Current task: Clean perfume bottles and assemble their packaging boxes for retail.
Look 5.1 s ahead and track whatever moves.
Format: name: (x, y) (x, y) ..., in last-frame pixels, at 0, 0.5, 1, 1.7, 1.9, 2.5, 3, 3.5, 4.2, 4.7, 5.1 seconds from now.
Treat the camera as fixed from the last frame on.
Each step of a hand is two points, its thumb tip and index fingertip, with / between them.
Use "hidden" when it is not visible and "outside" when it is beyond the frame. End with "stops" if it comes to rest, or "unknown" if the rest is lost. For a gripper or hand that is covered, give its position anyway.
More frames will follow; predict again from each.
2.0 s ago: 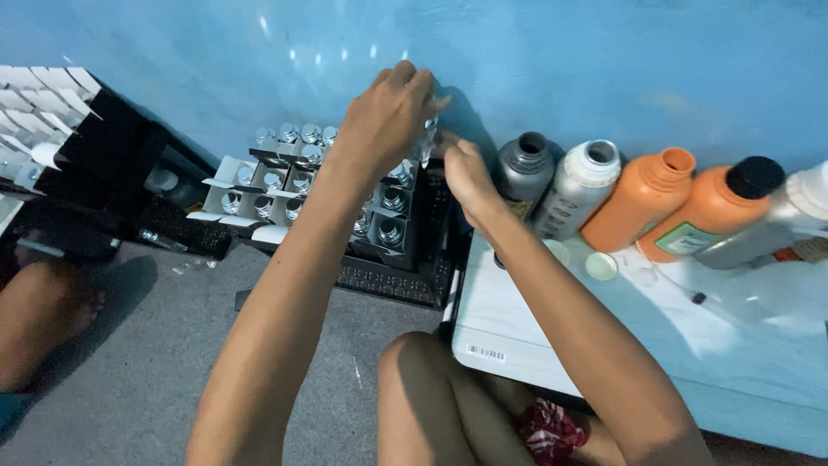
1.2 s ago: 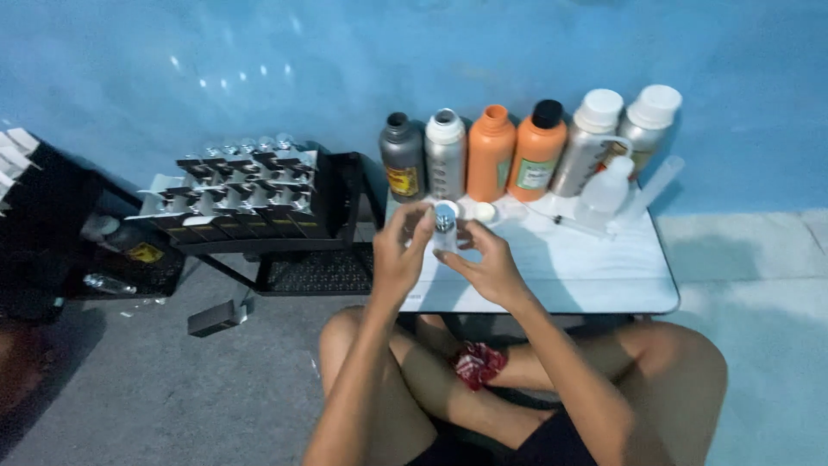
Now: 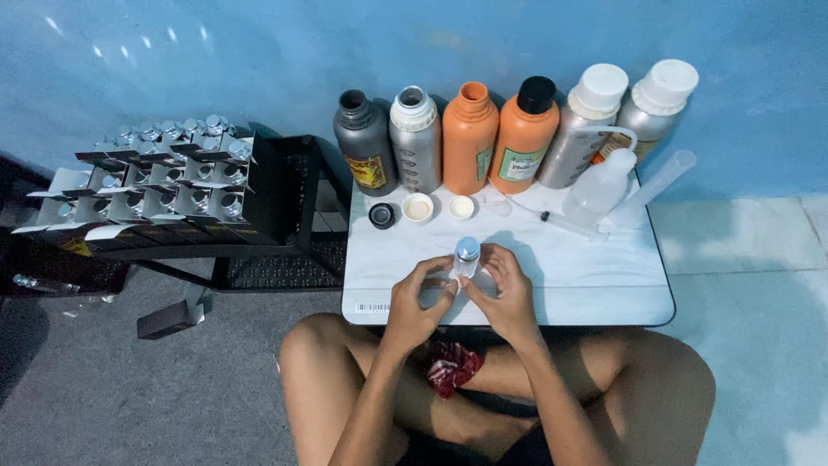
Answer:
clear glass perfume bottle: (464, 268) (483, 259) (457, 269) (488, 264) (486, 265) (471, 270) (463, 267) (454, 267) (471, 289) (470, 284) (483, 277)
silver spray cap: (467, 249) (488, 240) (458, 250) (491, 244) (490, 247) (472, 254) (465, 248) (453, 247) (438, 266) (425, 274) (437, 280)
left hand: (453, 285)/(453, 261) (468, 297)/(474, 273) (462, 286)/(445, 249) (469, 288)/(472, 266) (465, 285)/(464, 265) (459, 286)/(456, 264) (444, 278)/(441, 266) (446, 278)/(441, 263) (453, 284)/(444, 261) (430, 270)/(432, 267) (451, 277)/(445, 275)
right hand: (463, 278)/(481, 247) (475, 276)/(506, 236) (462, 288)/(470, 242) (475, 275)/(497, 239) (476, 275)/(498, 247) (462, 282)/(481, 251) (464, 284)/(483, 244) (462, 287)/(476, 246) (453, 297)/(455, 264) (457, 300)/(470, 252) (474, 277)/(481, 256)

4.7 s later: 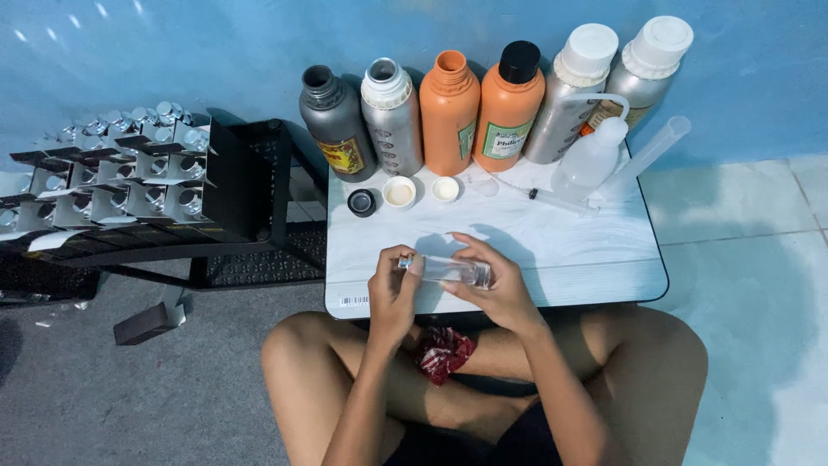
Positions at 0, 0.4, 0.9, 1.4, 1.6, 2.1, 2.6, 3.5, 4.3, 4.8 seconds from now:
clear glass perfume bottle: (457, 272) (469, 263) (465, 267) (461, 270) (463, 275) (470, 264) stops
silver spray cap: (409, 264) (422, 270) (420, 271) (423, 267) (424, 265) (427, 261) (427, 263) (429, 261) (422, 270) (421, 268)
left hand: (414, 260)/(416, 256) (436, 266)/(430, 263) (425, 255)/(424, 276) (416, 242)/(422, 274) (423, 241)/(427, 275) (426, 249)/(428, 273) (429, 254)/(438, 256) (441, 270)/(436, 239) (441, 262)/(436, 268) (436, 262)/(435, 268)
right hand: (444, 289)/(455, 238) (460, 264)/(467, 242) (457, 270)/(472, 257) (453, 281)/(469, 266) (451, 285)/(469, 273) (463, 273)/(477, 255) stops

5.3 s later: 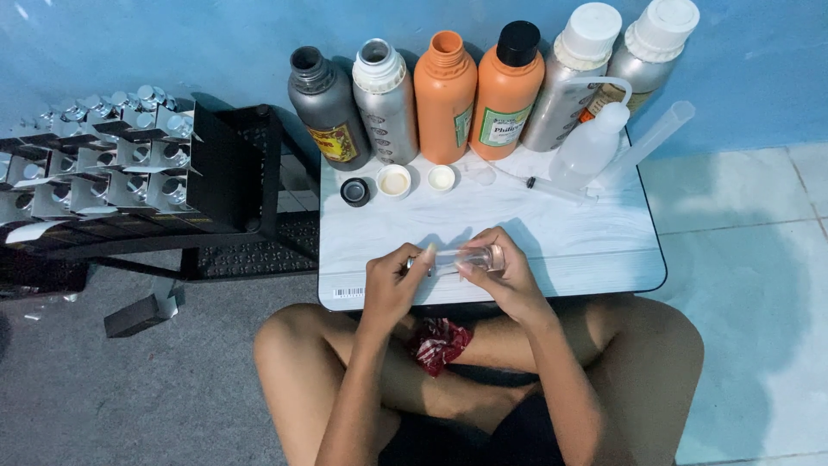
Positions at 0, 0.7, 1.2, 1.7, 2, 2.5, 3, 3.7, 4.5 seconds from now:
clear glass perfume bottle: (470, 260) (475, 251) (484, 245) (469, 240) stops
silver spray cap: (417, 263) (390, 251) (401, 244) (425, 244) (428, 244) stops
plastic syringe with tube: (560, 190) (560, 190) (560, 190) (560, 190) (560, 190) (560, 190) (560, 190) (568, 195) (572, 214)
left hand: (434, 252)/(431, 265) (403, 242)/(409, 241) (412, 245)/(398, 232) (438, 254)/(422, 231) (441, 258)/(424, 233) (452, 262)/(412, 225) (532, 310)/(519, 305) (570, 218)/(576, 181) (570, 218)/(574, 197)
right hand: (461, 264)/(473, 248) (467, 260)/(485, 243) (467, 254)/(481, 225) (458, 255)/(469, 228) (455, 256)/(467, 229) (458, 258)/(480, 222) (605, 207)/(588, 224) (589, 211)/(601, 190) (590, 226)/(595, 200)

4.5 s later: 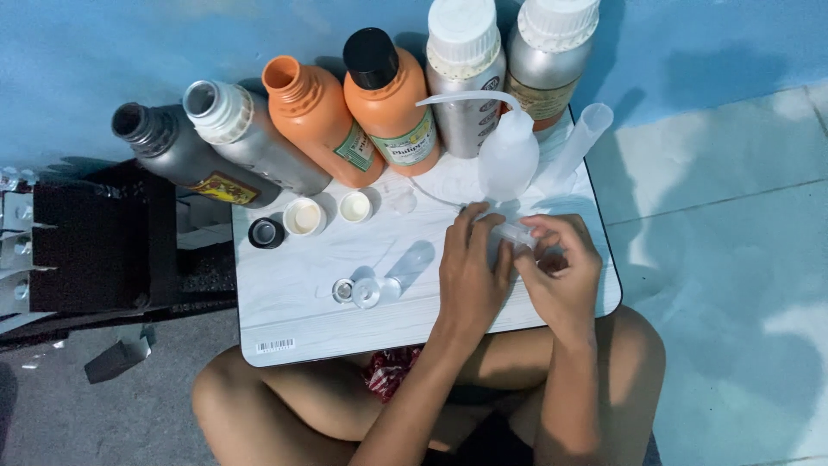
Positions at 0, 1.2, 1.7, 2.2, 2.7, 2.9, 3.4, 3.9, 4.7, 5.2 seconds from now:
plastic syringe with tube: (510, 230) (619, 335) (317, 171) (293, 139) (272, 165) (279, 172) (318, 152) (234, 126) (197, 104) (211, 109)
open silver bottle with white neck: (256, 140) (256, 140) (256, 135) (249, 135) (233, 162) (239, 173) (249, 191) stops
left hand: (502, 241)/(500, 219) (380, 409)/(383, 403) (280, 173)/(192, 124) (278, 149)/(213, 126) (264, 170)/(217, 155) (269, 183)/(217, 168) (176, 200)/(160, 192) (5, 101)/(20, 94) (72, 91)/(65, 84) (167, 133)/(140, 97)
right hand: (526, 248)/(525, 220) (623, 410)/(632, 364) (263, 187)/(263, 147) (230, 158)/(243, 122) (209, 186)/(213, 165) (219, 194)/(220, 172) (256, 169)/(271, 184) (92, 107)/(227, 165) (131, 51)/(153, 64) (157, 90)/(132, 29)

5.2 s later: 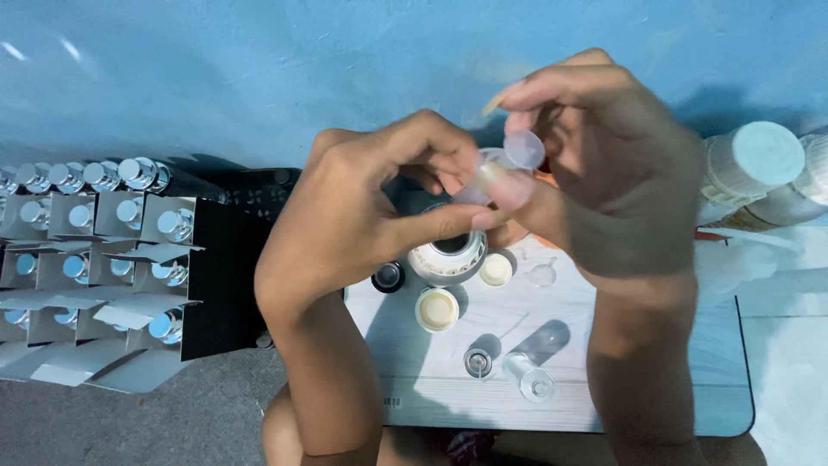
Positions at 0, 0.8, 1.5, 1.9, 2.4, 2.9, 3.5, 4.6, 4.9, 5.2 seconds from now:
plastic syringe with tube: (494, 184) (485, 193) (484, 192) (487, 192) (487, 192) (484, 185) (490, 183) (480, 188) (477, 191) (480, 196)
left hand: (497, 223)/(476, 176) (506, 237)/(489, 197) (500, 242)/(480, 205) (504, 237)/(481, 201) (504, 233)/(482, 198) (509, 222)/(491, 164) (493, 202)/(504, 157) (484, 216)/(481, 176) (481, 223)/(478, 178) (482, 226)/(485, 181)
right hand: (488, 168)/(512, 106) (465, 189)/(509, 139) (477, 196)/(532, 138) (479, 188)/(547, 134) (488, 182)/(547, 130) (480, 161)/(494, 133) (503, 150)/(502, 117) (485, 159)/(558, 94) (483, 162)/(557, 107) (489, 161)/(575, 107)

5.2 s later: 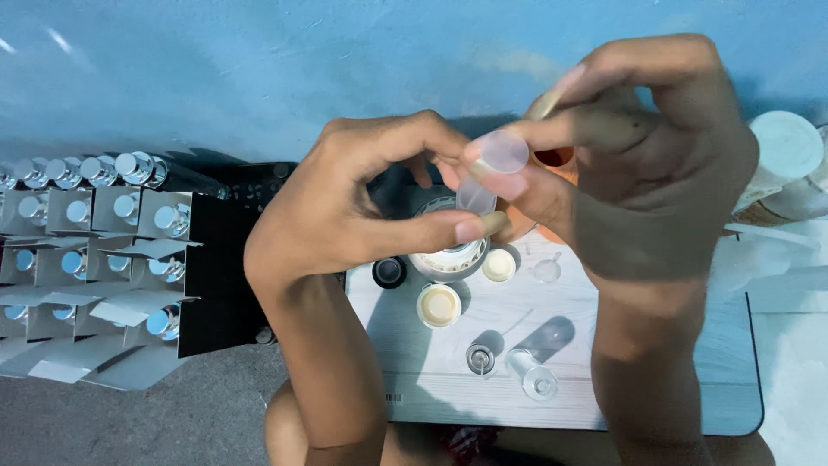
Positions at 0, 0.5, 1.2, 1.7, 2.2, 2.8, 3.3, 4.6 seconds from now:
left hand: (480, 223)/(483, 176) (478, 219)/(472, 182) (493, 227)/(450, 191) (511, 220)/(446, 188) (485, 217)/(498, 191) (503, 229)/(453, 194) (521, 223)/(460, 188) (511, 232)/(461, 193)
right hand: (486, 155)/(577, 98) (487, 141)/(584, 106) (482, 142)/(588, 135) (489, 137)/(595, 125) (498, 152)/(597, 83) (516, 134)/(500, 105) (524, 141)/(631, 75) (548, 159)/(635, 111)

